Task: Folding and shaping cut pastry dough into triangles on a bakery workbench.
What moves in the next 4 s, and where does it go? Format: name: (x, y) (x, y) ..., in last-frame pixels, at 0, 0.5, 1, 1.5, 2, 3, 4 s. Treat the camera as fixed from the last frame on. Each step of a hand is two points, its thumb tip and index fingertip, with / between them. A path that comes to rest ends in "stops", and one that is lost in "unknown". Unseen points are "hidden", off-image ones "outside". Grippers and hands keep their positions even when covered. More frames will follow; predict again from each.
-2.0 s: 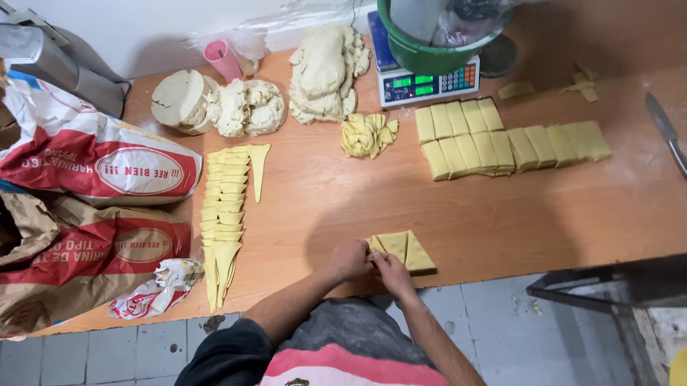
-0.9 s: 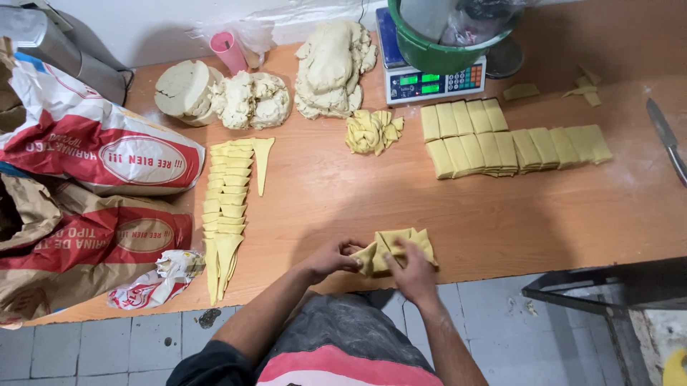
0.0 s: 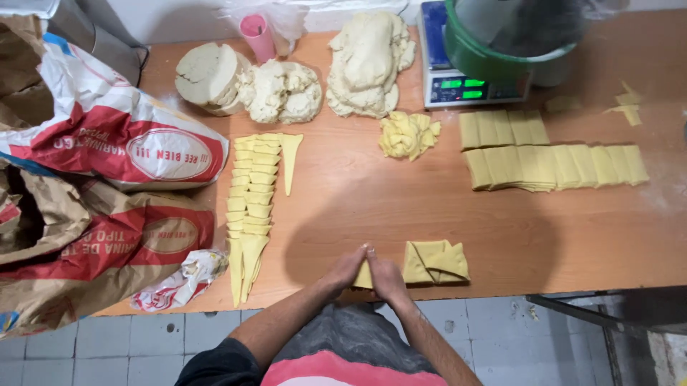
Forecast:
yellow dough triangle: (364, 274) (285, 199) (281, 161) (290, 148) stops
yellow dough triangle: hidden hidden hidden hidden (457, 246) (427, 241) (416, 238)
left hand: (367, 244)/(370, 263) (287, 160)/(278, 183) (302, 129)/(291, 134) (306, 129)/(290, 120) (395, 269)/(396, 253) (425, 251)/(425, 240) (400, 233)/(402, 229)
right hand: (371, 247)/(367, 274) (295, 221)/(298, 235) (269, 222)/(265, 234) (391, 233)/(400, 230) (456, 251)/(469, 246) (434, 248)/(434, 235) (440, 245)/(439, 236)

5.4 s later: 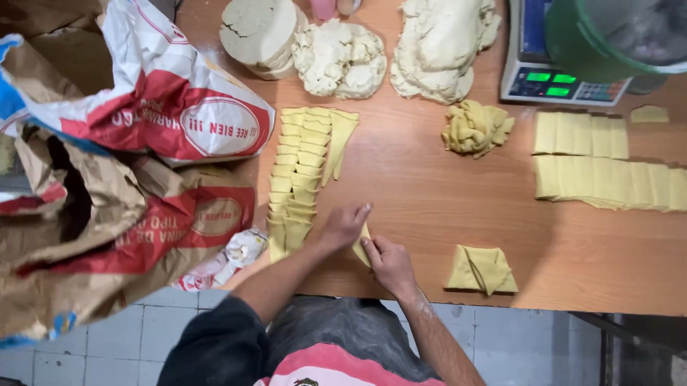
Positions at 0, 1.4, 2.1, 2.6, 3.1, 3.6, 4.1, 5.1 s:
yellow dough triangle: (362, 244) (371, 225) (351, 211) (374, 245) (364, 207) (360, 200) (372, 223) (334, 156)
left hand: (369, 205)/(366, 211) (363, 198)/(364, 180) (395, 214)/(401, 185) (399, 221)/(403, 184) (412, 238)/(422, 215) (401, 243)/(410, 214) (370, 202)/(367, 196) (339, 111)/(347, 100)
right hand: (365, 238)/(368, 253) (377, 238)/(382, 238) (376, 235)/(382, 235) (394, 259)/(391, 258) (397, 255)/(397, 256) (396, 247)/(396, 248) (393, 253)/(392, 250) (340, 210)/(345, 212)

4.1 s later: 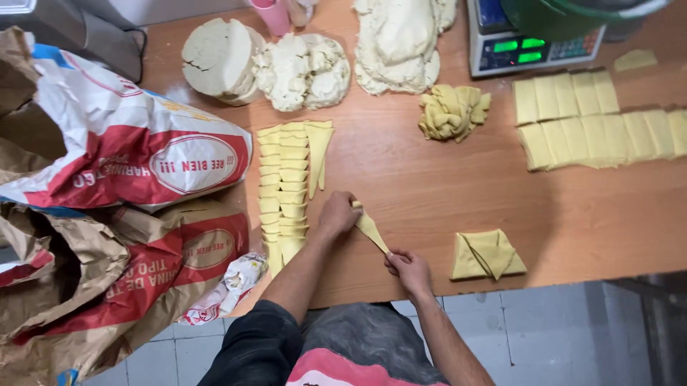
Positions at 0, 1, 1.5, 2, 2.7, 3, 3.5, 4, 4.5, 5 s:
yellow dough triangle: (368, 227) (318, 169) (315, 145) stops
yellow dough triangle: hidden hidden (487, 240) (447, 254) (408, 270) (379, 255) (308, 186) (343, 200) (311, 163) (330, 205)
left hand: (359, 210)/(356, 204) (312, 127)/(319, 115) (378, 265)/(384, 248) (439, 264)/(435, 247) (405, 236)/(403, 251) (383, 222)/(383, 234) (311, 136)/(304, 153) (356, 182)/(339, 180) (315, 123)/(296, 130) (344, 172)/(328, 177)
right hand: (390, 255)/(390, 253) (330, 224)/(336, 224) (484, 251)/(490, 237) (456, 266)/(456, 251) (420, 254)/(412, 259) (381, 229)/(380, 240) (321, 214)/(323, 217) (329, 209)/(337, 200) (339, 203)/(336, 213) (348, 241)/(357, 236)

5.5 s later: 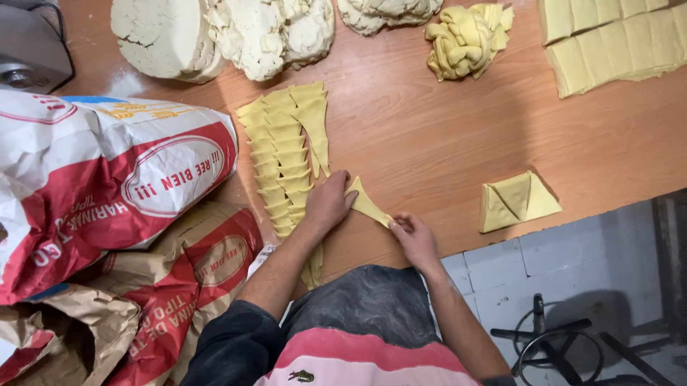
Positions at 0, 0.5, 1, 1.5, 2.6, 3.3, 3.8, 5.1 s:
yellow dough triangle: (367, 204) (350, 191) (351, 192) (349, 191) (363, 193) (317, 133) (327, 135) (327, 135)
yellow dough triangle: hidden hidden hidden hidden hidden hidden (488, 188) (444, 225)
left hand: (356, 192)/(346, 178) (395, 191)/(396, 176) (405, 192)/(404, 162) (404, 193)/(403, 161) (356, 181)/(352, 174) (308, 115)/(303, 101) (390, 234)/(389, 220) (445, 204)/(451, 216)
right hand: (392, 224)/(394, 219) (387, 219)/(394, 217) (403, 234)/(404, 232) (405, 232)/(407, 232) (386, 222)/(387, 220) (352, 209)/(357, 203) (499, 201)/(498, 194) (462, 208)/(448, 220)

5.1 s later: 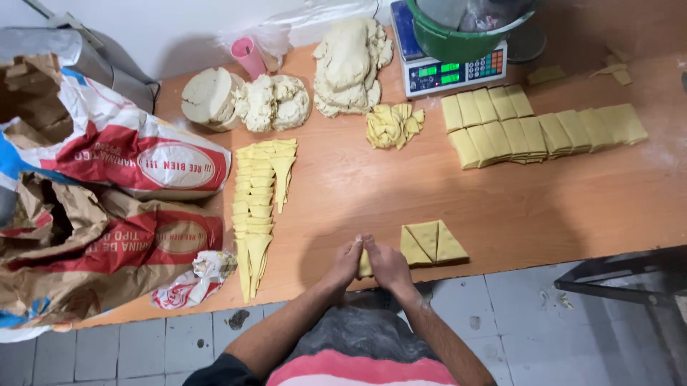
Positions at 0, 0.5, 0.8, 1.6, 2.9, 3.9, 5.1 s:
yellow dough triangle: (365, 262) (326, 245) (320, 233) (284, 187) (289, 178) (289, 178) hidden
yellow dough triangle: (413, 247) (413, 247) (413, 247) (413, 247) (416, 248) (396, 250) (280, 194)
left hand: (362, 237)/(371, 253) (322, 216)/(318, 230) (316, 213)/(307, 222) (293, 146)/(280, 156) (316, 242)/(316, 229) (395, 234)/(389, 236) (299, 157)/(287, 164)
right hand: (368, 237)/(369, 257) (324, 248)/(335, 260) (315, 235)/(312, 244) (287, 225)/(285, 232) (424, 267)/(425, 257) (404, 229)/(392, 250) (296, 247)/(294, 261)

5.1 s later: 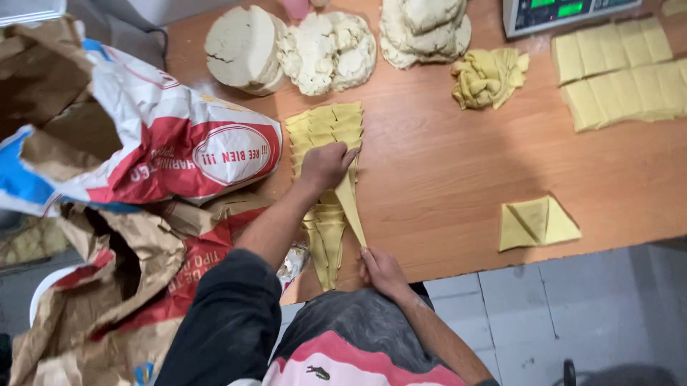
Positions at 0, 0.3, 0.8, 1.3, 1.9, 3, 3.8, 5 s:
yellow dough triangle: (348, 198) (338, 189) (358, 186) (358, 186) (358, 186) (358, 186) (358, 186) hidden
yellow dough triangle: (514, 231) (514, 231) (514, 231) (501, 237) (508, 236) (425, 226) (424, 253) (342, 195)
left hand: (358, 151)/(342, 158) (365, 154)/(351, 152) (366, 172)/(360, 156) (429, 271)/(423, 256) (481, 256)/(472, 248) (420, 221)/(420, 217) (400, 211)/(397, 231) (369, 161)/(356, 159)
right hand: (363, 248)/(359, 261) (340, 234)/(333, 247) (483, 247)/(484, 248) (504, 247)/(509, 240) (513, 240)/(514, 228) (486, 236)/(488, 231) (435, 264)/(437, 266) (365, 259)/(367, 259)

